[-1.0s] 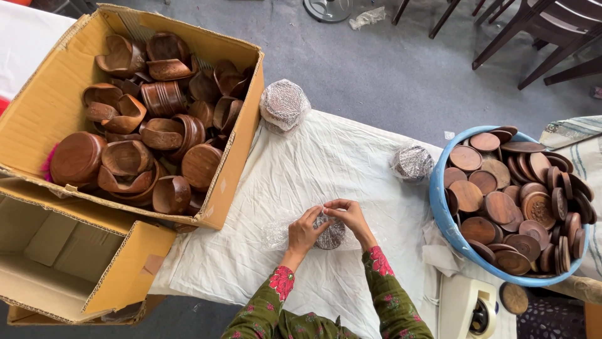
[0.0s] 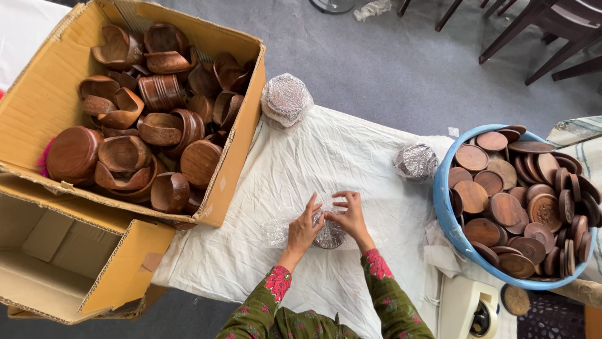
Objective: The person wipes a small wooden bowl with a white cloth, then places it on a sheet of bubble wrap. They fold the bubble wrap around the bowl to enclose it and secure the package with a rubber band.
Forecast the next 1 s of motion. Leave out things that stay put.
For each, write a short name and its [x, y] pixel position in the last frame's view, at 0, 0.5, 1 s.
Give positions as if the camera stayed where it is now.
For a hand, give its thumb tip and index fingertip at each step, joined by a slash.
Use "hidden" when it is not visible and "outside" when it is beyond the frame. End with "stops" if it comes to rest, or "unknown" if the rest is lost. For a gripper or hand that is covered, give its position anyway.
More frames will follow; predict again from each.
left hand: [323, 216]/[316, 196] [322, 217]/[325, 208] [322, 217]/[324, 208]

